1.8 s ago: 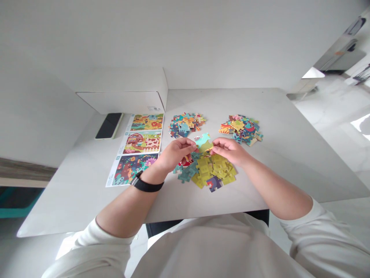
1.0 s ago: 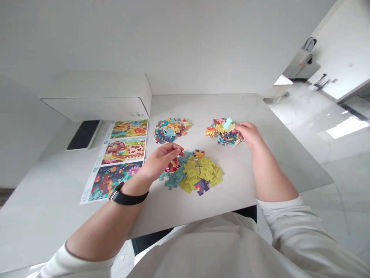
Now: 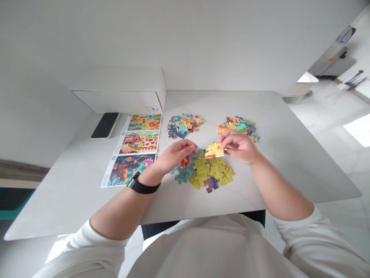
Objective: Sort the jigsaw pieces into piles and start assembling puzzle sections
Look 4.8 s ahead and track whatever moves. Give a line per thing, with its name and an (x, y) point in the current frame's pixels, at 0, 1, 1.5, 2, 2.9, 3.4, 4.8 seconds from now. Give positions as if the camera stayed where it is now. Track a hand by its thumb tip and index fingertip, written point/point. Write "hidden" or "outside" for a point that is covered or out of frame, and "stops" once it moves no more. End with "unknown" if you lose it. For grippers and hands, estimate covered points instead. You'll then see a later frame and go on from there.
yellow jigsaw piece with orange marks: (214, 151) (203, 145) (177, 128) stops
cream, teal and coral jigsaw piece: hidden hidden hidden hidden (203, 153) (202, 149) (244, 134)
left hand: (198, 147)/(196, 149) (201, 150)/(196, 150) (175, 133)/(171, 131) (174, 138)/(173, 126) (200, 150)/(196, 151) (199, 153)/(193, 151) (199, 149)/(193, 150)
right hand: (220, 151)/(221, 151) (210, 145)/(210, 147) (213, 147)/(210, 147) (205, 167)/(202, 156) (211, 157)/(214, 159) (213, 148)/(210, 138) (249, 134)/(248, 131)

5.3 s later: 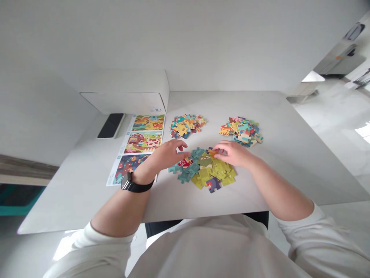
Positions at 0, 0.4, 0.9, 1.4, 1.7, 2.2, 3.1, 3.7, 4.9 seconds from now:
red barn jigsaw piece: (184, 162) (183, 157) (202, 149) (207, 152) (209, 158) (205, 150) (266, 130) (243, 129) hidden
olive green and cream jigsaw piece: (205, 161) (205, 161) (205, 161) (205, 161) (205, 161) (205, 161) (205, 161) (205, 161) (205, 152)
left hand: (189, 153)/(187, 150) (185, 152)/(181, 150) (200, 150)/(192, 148) (206, 159)/(200, 160) (205, 159)/(200, 160) (205, 155)/(198, 157) (204, 154)/(199, 158) (198, 147)/(194, 148) (201, 152)/(199, 154)
right hand: (215, 156)/(213, 153) (214, 155)/(211, 153) (207, 158)/(207, 159) (212, 146)/(213, 153) (210, 149)/(214, 155) (211, 151)/(210, 153) (265, 126)/(268, 130) (243, 130)/(244, 132) (211, 150)/(214, 148)

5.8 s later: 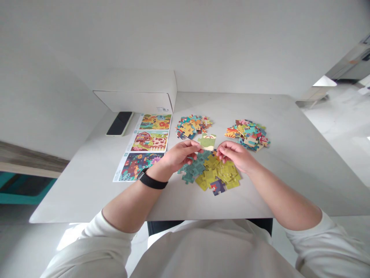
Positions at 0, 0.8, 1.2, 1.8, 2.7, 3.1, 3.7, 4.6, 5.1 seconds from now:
olive green and cream jigsaw piece: (208, 142) (211, 145) (258, 122) (270, 141) (266, 143) stops
yellow jigsaw piece with red-orange arc: hidden hidden hidden hidden (226, 161) (222, 155) (214, 153) (187, 124) (188, 123)
left hand: (203, 146)/(198, 148) (206, 149)/(200, 152) (207, 148)/(204, 151) (208, 154)/(206, 154) (204, 151)/(203, 151) (209, 153)/(207, 156) (208, 155)/(204, 156) (188, 133)/(187, 129) (200, 153)/(200, 151)
right hand: (219, 149)/(218, 153) (217, 150)/(216, 148) (260, 122)/(261, 120) (270, 140)/(270, 140) (230, 169)/(224, 160) (225, 155)/(226, 155) (226, 151)/(216, 149) (224, 149)/(218, 147) (214, 164)/(212, 157)

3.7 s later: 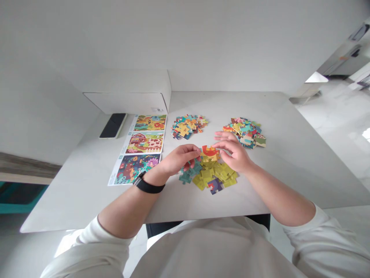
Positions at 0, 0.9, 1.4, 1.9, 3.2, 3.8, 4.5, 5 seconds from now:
yellow jigsaw piece with red-orange arc: (210, 152) (182, 124) (183, 122) (183, 122) (183, 122) (183, 122) (183, 122) hidden
yellow and blue jigsaw piece: hidden (215, 155) (215, 157) (212, 150) (209, 146) (211, 155) (192, 136) (180, 131)
left hand: (204, 154)/(200, 155) (183, 133)/(182, 129) (196, 153)/(196, 151) (200, 151)/(199, 155) (205, 154)/(200, 158) (206, 160)/(201, 160) (192, 141)/(187, 142) (178, 133)/(173, 133)
right hand: (222, 150)/(212, 148) (220, 148)/(214, 146) (211, 163)/(209, 156) (217, 153)/(220, 155) (216, 146)/(218, 153) (214, 150)/(217, 156) (215, 149)/(214, 152) (214, 151)/(214, 154)

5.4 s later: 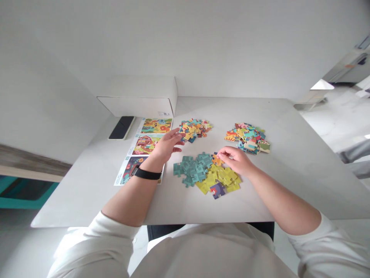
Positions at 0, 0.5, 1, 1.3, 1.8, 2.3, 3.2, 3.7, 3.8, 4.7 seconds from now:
pink and green jigsaw piece: hidden (194, 164) (193, 159) (212, 161) (216, 152) (209, 153) (262, 129) (261, 141) stops
left hand: (184, 136)/(181, 130) (198, 172)/(200, 162) (199, 163)/(198, 162) (204, 162)/(206, 164) (200, 153)/(203, 147) (207, 152)/(202, 157) (206, 153)/(204, 151) (203, 152)/(202, 150) (201, 151)/(200, 149) (197, 170)/(199, 161)
right hand: (218, 155)/(217, 159) (218, 157)/(216, 158) (216, 158)/(215, 161) (216, 158)/(215, 163) (220, 154)/(220, 154) (217, 157)/(216, 156) (261, 132)/(267, 131) (262, 146)/(264, 142) (262, 146)/(263, 142) (216, 162)/(213, 161)

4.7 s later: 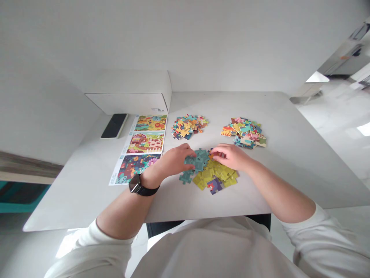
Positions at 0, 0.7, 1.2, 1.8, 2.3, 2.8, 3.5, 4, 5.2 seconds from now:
orange and teal jigsaw piece: (191, 161) (209, 156) (209, 152) (189, 124) (189, 119) hidden hidden hidden hidden
cream jigsaw piece with red-brown spots: hidden hidden hidden hidden hidden hidden (204, 160) (213, 145) (269, 127)
left hand: (194, 166)/(196, 158) (199, 156)/(199, 160) (205, 154)/(201, 156) (188, 128)/(183, 131) (194, 118)/(190, 118) (192, 152)/(188, 152) (200, 159)/(200, 159) (201, 147)/(199, 145) (207, 153)/(202, 156)
right hand: (213, 158)/(210, 157) (214, 155)/(215, 161) (213, 152)/(216, 158) (216, 148)/(214, 149) (221, 145)/(219, 146) (217, 153)/(215, 152) (213, 152)/(211, 156) (217, 147)/(218, 151) (271, 128)/(271, 128)

